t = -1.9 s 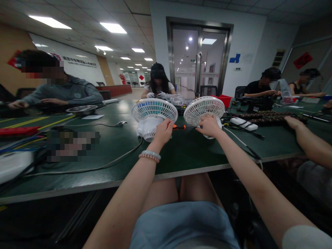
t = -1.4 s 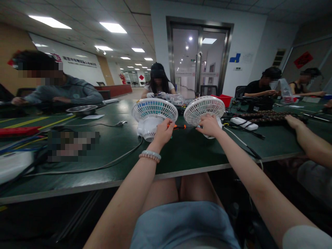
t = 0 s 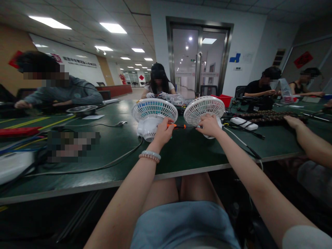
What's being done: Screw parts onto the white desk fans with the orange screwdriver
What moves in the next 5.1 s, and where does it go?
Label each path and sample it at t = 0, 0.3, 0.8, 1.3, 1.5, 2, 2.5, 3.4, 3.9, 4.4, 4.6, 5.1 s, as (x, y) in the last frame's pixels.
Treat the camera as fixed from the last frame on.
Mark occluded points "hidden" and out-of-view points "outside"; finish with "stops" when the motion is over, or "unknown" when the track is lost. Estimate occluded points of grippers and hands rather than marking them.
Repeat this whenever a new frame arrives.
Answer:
orange and black screwdriver: (182, 127) (181, 127) (181, 127) (181, 126) (182, 126) (181, 127) (181, 126) (182, 126) (181, 130) (183, 134) stops

